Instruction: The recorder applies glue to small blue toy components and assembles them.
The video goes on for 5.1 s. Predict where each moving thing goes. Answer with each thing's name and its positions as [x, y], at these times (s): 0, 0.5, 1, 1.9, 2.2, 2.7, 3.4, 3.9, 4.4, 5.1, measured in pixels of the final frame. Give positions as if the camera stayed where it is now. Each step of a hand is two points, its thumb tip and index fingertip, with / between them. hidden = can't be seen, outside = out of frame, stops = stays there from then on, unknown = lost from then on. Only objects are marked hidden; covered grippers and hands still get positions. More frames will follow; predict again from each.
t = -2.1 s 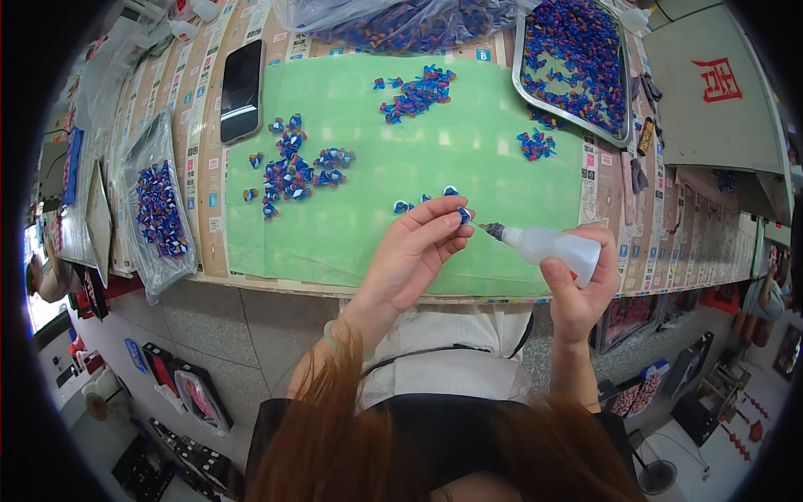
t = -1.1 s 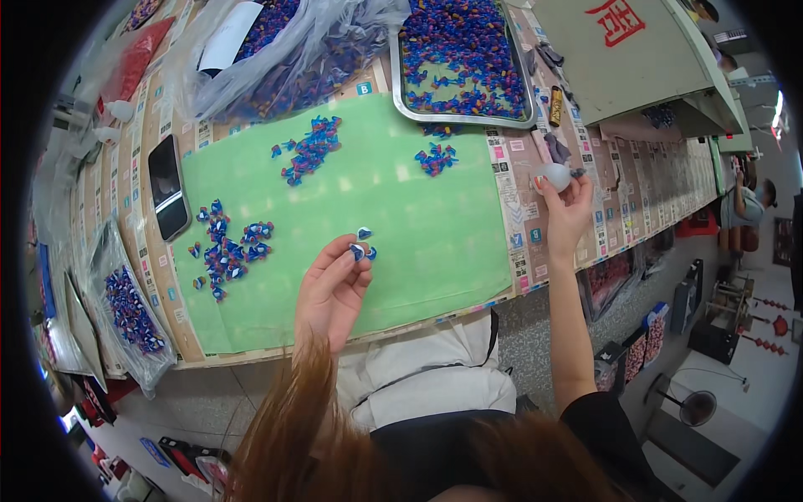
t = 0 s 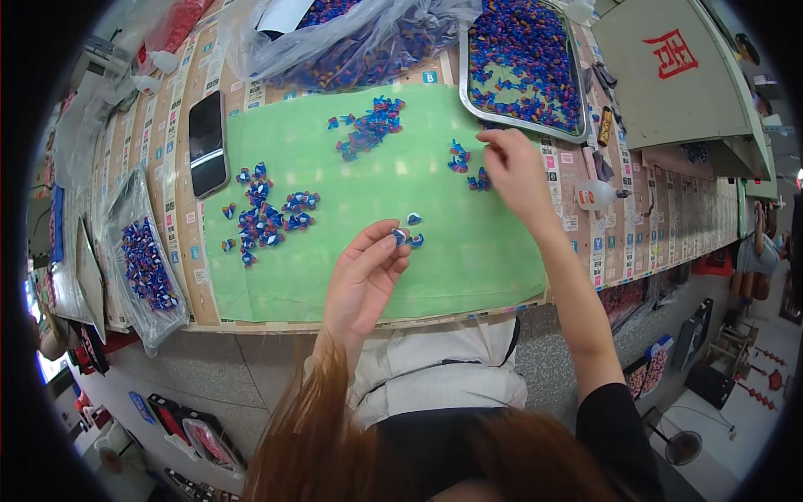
translucent glue bottle: [597, 195] [597, 195] [597, 195] [597, 195] [597, 195] [597, 195] [562, 214] [523, 235] [517, 262] [535, 248]
blue and white toy body: [399, 235] [441, 241] [440, 245] [448, 253] [448, 259] [433, 250] [419, 239] stops
small blue and red toy part: hidden [464, 243] [445, 245] [459, 253] [456, 258] [440, 249] [429, 239] stops
left hand: [386, 241]/[393, 225] [427, 244]/[434, 229] [439, 256]/[440, 234] [438, 263]/[443, 238] [436, 263]/[447, 245] [422, 250]/[430, 242] [406, 237]/[415, 227] stops
right hand: [490, 156]/[487, 138] [474, 236]/[463, 239] [456, 243]/[452, 242] [468, 261]/[464, 246] [464, 266]/[460, 255] [504, 253]/[528, 229] [575, 216]/[563, 198] [536, 247]/[534, 214] [515, 277]/[543, 245] [541, 256]/[552, 231]

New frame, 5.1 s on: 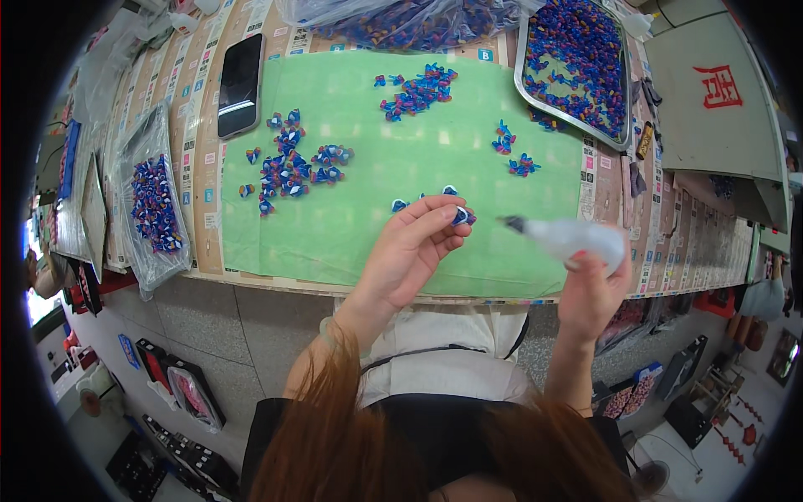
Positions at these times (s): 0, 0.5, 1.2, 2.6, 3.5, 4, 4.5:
translucent glue bottle: [578, 241] [620, 193] stops
blue and white toy body: [462, 216] [422, 199] hidden [471, 221] [480, 220] [474, 228] [425, 206]
small blue and red toy part: [470, 218] [433, 199] hidden hidden hidden hidden hidden
small blue and red toy part: hidden hidden [455, 102] [476, 216] [488, 213] [481, 227] hidden
left hand: [446, 210]/[459, 203] [407, 197]/[418, 187] unknown
right hand: [578, 252]/[590, 230] [612, 193]/[637, 192] [458, 108]/[457, 95] [486, 226]/[483, 223] [495, 235]/[503, 222] [492, 237]/[486, 223] [613, 213]/[642, 212]

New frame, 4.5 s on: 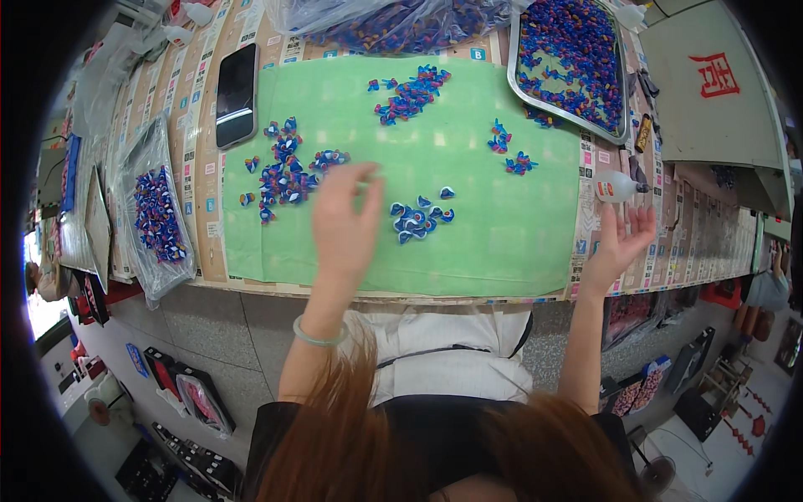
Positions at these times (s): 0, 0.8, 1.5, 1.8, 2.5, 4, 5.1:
translucent glue bottle: [617, 187] [570, 224] [555, 252] [558, 251] [619, 186] stops
blue and white toy body: [420, 208] [348, 181] stops
blue and white toy body: hidden [455, 204] [458, 210] [460, 212] [441, 203] [473, 216] [479, 221]
left hand: [377, 186]/[373, 172] [443, 205]/[454, 188] unknown
right hand: [613, 207]/[644, 204] [564, 242]/[574, 209] [534, 271]/[570, 242] [534, 271]/[572, 244] [616, 191]/[637, 186] [489, 215]/[484, 210] [494, 233]/[494, 218]

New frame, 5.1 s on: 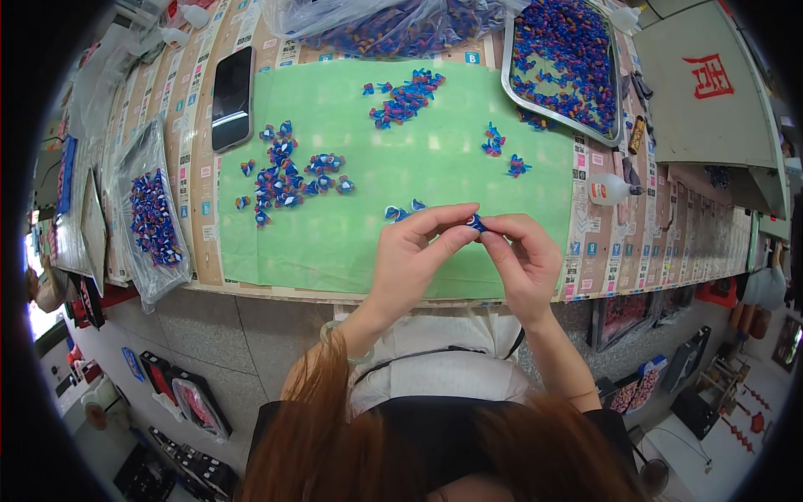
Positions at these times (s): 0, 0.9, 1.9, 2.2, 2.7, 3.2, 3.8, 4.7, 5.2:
translucent glue bottle: [610, 190] [610, 190] [610, 190] [610, 190] [610, 190] [616, 187] [556, 246] [574, 235] [615, 195]
blue and white toy body: [474, 223] [478, 234] [479, 241] [479, 239] [480, 233] [460, 220] [451, 217] [451, 216] [392, 192]
small blue and red toy part: [481, 226] [488, 235] [487, 242] [487, 240] [490, 236] [469, 222] [461, 219] [461, 220] [402, 194]
left hand: [466, 232]/[472, 207] [466, 232]/[478, 218] [471, 238]/[479, 231] [470, 237]/[478, 230] [468, 232]/[477, 225] [442, 212]/[453, 205] [437, 213]/[450, 203] [436, 212]/[449, 203] [375, 192]/[384, 179]
right hand: [489, 236]/[489, 221] [496, 244]/[492, 232] [490, 251]/[490, 244] [490, 249]/[490, 243] [558, 243]/[576, 224] [605, 191]/[618, 180] [550, 261]/[579, 229] [574, 248]/[592, 228] [618, 201]/[643, 197]

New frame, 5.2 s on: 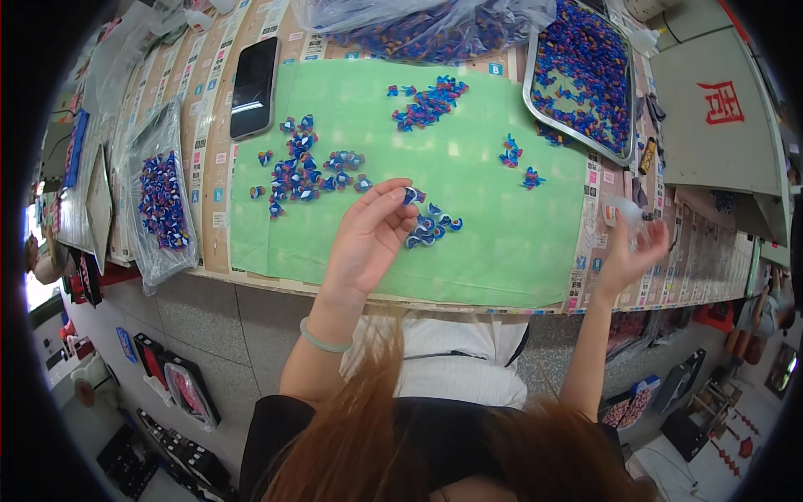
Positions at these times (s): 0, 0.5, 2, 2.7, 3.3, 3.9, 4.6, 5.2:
blue and white toy body: [410, 195] [401, 197] [478, 226] [483, 231] [493, 230] [484, 236] [411, 198] [355, 171]
left hand: [394, 193]/[403, 181] [382, 197]/[392, 184] [465, 225]/[472, 213] [472, 242]/[476, 222] [468, 238]/[481, 224] [468, 233]/[484, 222] [381, 186]/[379, 173] [426, 204]/[431, 190]
right hand: [627, 220]/[651, 218] [416, 126]/[412, 110] [495, 232]/[495, 229] [497, 232]/[498, 238] [497, 242]/[514, 236] [504, 244]/[501, 231] [622, 246]/[638, 242] [626, 224]/[633, 211]

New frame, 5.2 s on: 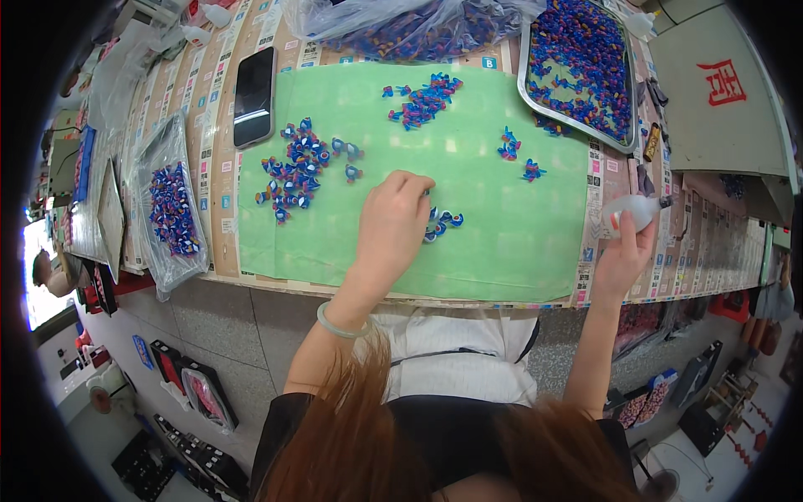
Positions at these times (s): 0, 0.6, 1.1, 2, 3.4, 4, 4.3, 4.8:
translucent glue bottle: [630, 213] [565, 259] [545, 260] [627, 200] stops
blue and white toy body: hidden [464, 219] [461, 216] [455, 210] [480, 226] [491, 228] stops
small blue and red toy part: hidden hidden hidden hidden [486, 226] [497, 230] [499, 236] [502, 236]
left hand: [424, 201]/[428, 187] [448, 215]/[463, 204] unknown
right hand: [629, 211]/[636, 198] [552, 276]/[583, 244] [532, 281]/[569, 254] [624, 208]/[642, 204] [498, 228]/[497, 228] [507, 236]/[504, 228] [509, 241]/[506, 232] [509, 243]/[503, 231]

